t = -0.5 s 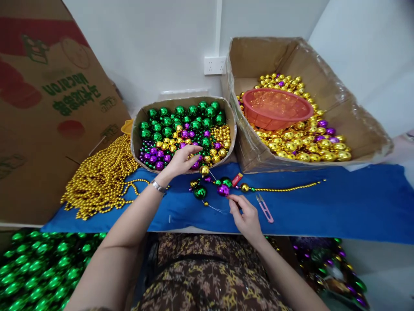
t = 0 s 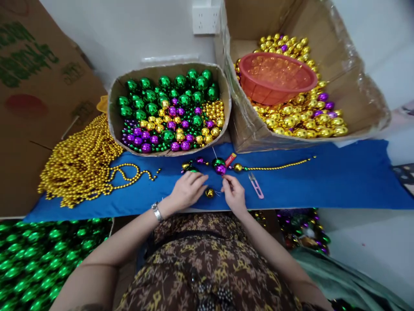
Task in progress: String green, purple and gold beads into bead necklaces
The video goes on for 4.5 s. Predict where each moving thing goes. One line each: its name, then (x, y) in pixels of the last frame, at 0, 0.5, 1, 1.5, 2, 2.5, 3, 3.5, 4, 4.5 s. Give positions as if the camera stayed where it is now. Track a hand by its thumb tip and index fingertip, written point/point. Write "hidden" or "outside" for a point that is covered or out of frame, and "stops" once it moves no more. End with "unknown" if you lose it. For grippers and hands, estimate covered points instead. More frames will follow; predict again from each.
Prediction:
long beading needle: (215, 155) (220, 156) (234, 150) (198, 169) (191, 177) (188, 175) (197, 180) (196, 180) (201, 181) (203, 176)
purple bead: (221, 169) (222, 170) (234, 168) (210, 182) (203, 186) (203, 187) (203, 185) (203, 185) (205, 185) (207, 181)
small green bead: (219, 162) (227, 161) (234, 160) (204, 175) (196, 181) (196, 181) (196, 179) (195, 180) (201, 181) (203, 176)
gold bead: (210, 193) (230, 225) (234, 227) (176, 166) (176, 164) (173, 165) (184, 171) (184, 174) (194, 174) (196, 169)
left hand: (205, 183)/(210, 175) (216, 220)/(226, 223) (239, 239)/(233, 219) (171, 162)/(178, 158) (173, 163)/(172, 158) (174, 165)/(170, 158) (185, 176)/(179, 165) (186, 178)/(180, 166) (168, 160)/(172, 148) (138, 109)/(134, 115)
right hand: (226, 180)/(222, 176) (224, 182)/(222, 178) (232, 179)/(230, 175) (220, 191)/(215, 189) (215, 196)/(209, 191) (215, 197)/(209, 192) (213, 194)/(208, 190) (212, 192)/(208, 192) (208, 188)/(210, 179) (211, 185)/(212, 178)

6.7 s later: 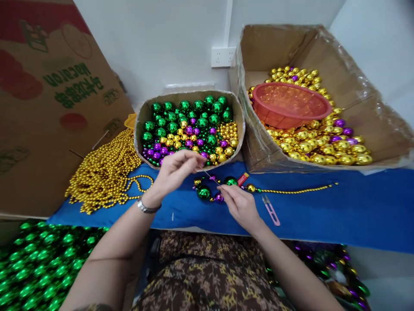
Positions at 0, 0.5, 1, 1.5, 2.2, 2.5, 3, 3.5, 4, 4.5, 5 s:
long beading needle: (211, 177) (219, 178) (206, 184) (205, 183) (211, 195) (211, 195) (214, 195) (210, 179) (234, 166) (218, 175) (219, 176)
large green bead: hidden hidden (179, 168) (182, 177) (195, 186) (196, 187) (203, 187) (223, 188) (245, 181) (231, 186) (232, 187)
small gold bead: hidden hidden hidden hidden hidden hidden hidden hidden (225, 130) (211, 163) (210, 168)
left hand: (197, 157)/(203, 157) (184, 159)/(188, 145) (172, 166)/(180, 157) (176, 172)/(187, 165) (195, 184)/(198, 175) (194, 184)/(197, 176) (201, 186)/(204, 176) (222, 134)/(223, 133) (227, 134)/(229, 131) (210, 161)/(208, 161) (207, 165)/(211, 163)
right hand: (222, 191)/(215, 187) (225, 194)/(218, 190) (221, 201)/(215, 195) (224, 200)/(217, 194) (223, 202)/(217, 197) (222, 203)/(216, 199) (223, 203)/(217, 200) (232, 197)/(226, 199) (248, 193)/(244, 197) (239, 199)/(233, 198) (240, 199)/(234, 195)

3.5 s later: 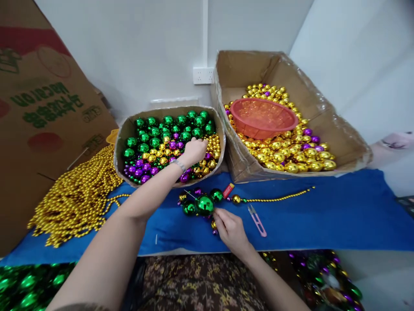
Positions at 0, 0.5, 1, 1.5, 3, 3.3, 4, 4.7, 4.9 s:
long beading needle: (193, 196) (216, 181) (200, 192) (201, 192) (228, 199) (250, 183) (271, 187) (220, 183) (220, 184)
large green bead: (205, 206) (226, 196) (212, 202) (213, 204) (233, 215) (235, 219) (179, 218) stops
small gold bead: hidden (204, 146) (191, 180) (189, 185) hidden hidden (193, 223) stops
left hand: (204, 149)/(205, 147) (208, 149)/(210, 146) (190, 179)/(189, 178) (187, 183)/(191, 180) (226, 188)/(229, 187) (242, 231)/(244, 212) (183, 190)/(182, 186) (187, 170)/(183, 164) (189, 180)/(189, 176)
right hand: (216, 214)/(210, 216) (231, 209)/(227, 213) (222, 215)/(217, 214) (223, 215)/(218, 211) (235, 207)/(230, 203) (244, 206)/(238, 204) (273, 200)/(273, 188) (227, 211)/(221, 202) (226, 211)/(220, 202)

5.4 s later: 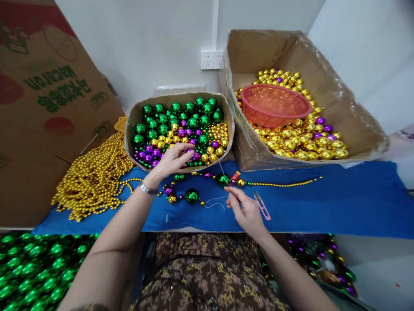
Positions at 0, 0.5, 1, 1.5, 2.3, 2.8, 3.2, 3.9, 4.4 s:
long beading needle: (223, 171) (209, 182) (208, 184) (210, 192) (204, 180) (201, 181) (199, 180) (210, 174) (204, 177)
purple bead: (190, 153) (190, 169) (191, 173) (201, 184) (216, 191) (211, 191) (210, 191) (220, 185) (216, 189)
small green bead: hidden hidden hidden hidden hidden (185, 167) (188, 170) (213, 177) (208, 181)
gold bead: hidden hidden hidden hidden hidden hidden hidden (190, 156) (189, 168)
left hand: (195, 153)/(197, 149) (188, 165)/(193, 157) (195, 176)/(197, 165) (205, 190)/(202, 177) (171, 164)/(176, 164) (184, 167)/(187, 163) (188, 170)/(189, 167) (195, 160)/(194, 151) (188, 168)/(190, 160)
right hand: (231, 196)/(224, 188) (225, 200)/(218, 193) (226, 200)/(218, 193) (222, 201)/(214, 196) (224, 200)/(218, 194) (220, 200)/(215, 195) (220, 200)/(215, 195) (227, 195)/(222, 190) (225, 198)/(220, 193)

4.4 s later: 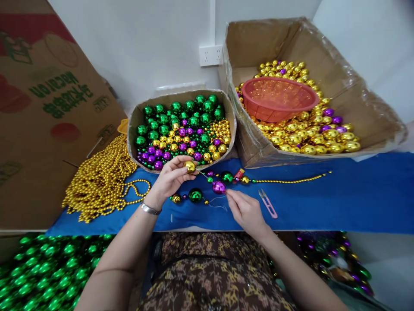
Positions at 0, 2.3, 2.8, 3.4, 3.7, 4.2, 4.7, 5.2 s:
long beading needle: (206, 176) (215, 189) (210, 186) (210, 186) (210, 186) (216, 193) (208, 175) (219, 169)
purple bead: (219, 187) (222, 195) (218, 192) (218, 192) (219, 192) (223, 197) (221, 193) (217, 190)
small green bead: (210, 180) (215, 189) (210, 186) (210, 186) (210, 186) hidden hidden hidden
gold bead: (190, 168) (208, 183) (202, 179) (202, 179) (202, 180) (213, 190) hidden hidden
small purple bead: hidden hidden (172, 155) (185, 168) (186, 170) (206, 185) hidden hidden
left hand: (189, 168)/(191, 159) (152, 151)/(149, 153) (170, 152)/(172, 149) (184, 165)/(188, 163) (185, 167)/(189, 165) (204, 178)/(203, 180) (207, 143)/(212, 145) (208, 138)/(206, 131)
right hand: (228, 197)/(223, 191) (228, 198)/(222, 187) (224, 195)/(219, 185) (224, 196)/(220, 184) (226, 196)/(220, 185) (231, 200)/(223, 187) (222, 183)/(215, 178) (224, 187)/(218, 183)

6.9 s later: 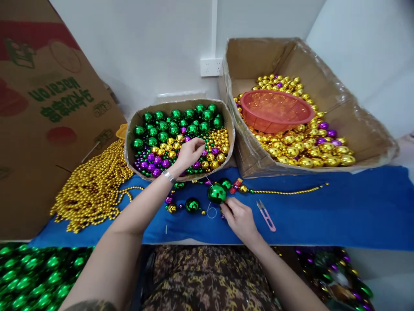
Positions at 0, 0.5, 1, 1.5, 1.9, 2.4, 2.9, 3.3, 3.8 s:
long beading needle: (209, 180) (217, 176) (209, 177) (217, 197) (223, 197) (221, 191) (208, 190) (210, 189) (209, 193)
large green bead: (217, 193) (224, 187) (218, 191) (220, 201) (223, 207) (225, 215) stops
small gold bead: hidden hidden (204, 164) (213, 190) (230, 200) hidden hidden hidden hidden
purple bead: hidden hidden hidden (182, 171) (182, 171) (186, 172) (191, 174) (191, 177) (197, 184)
left hand: (204, 146)/(206, 143) (214, 139)/(215, 140) (203, 164)/(205, 162) (217, 190)/(215, 185) (219, 192)/(222, 193) (187, 173)/(186, 167) (196, 179)/(195, 165) (195, 185)/(196, 167) (199, 193)/(197, 178)
right hand: (223, 202)/(221, 207) (228, 199)/(225, 203) (225, 203)/(220, 203) (227, 210)/(223, 210) (233, 206)/(228, 197) (223, 205)/(218, 200) stops

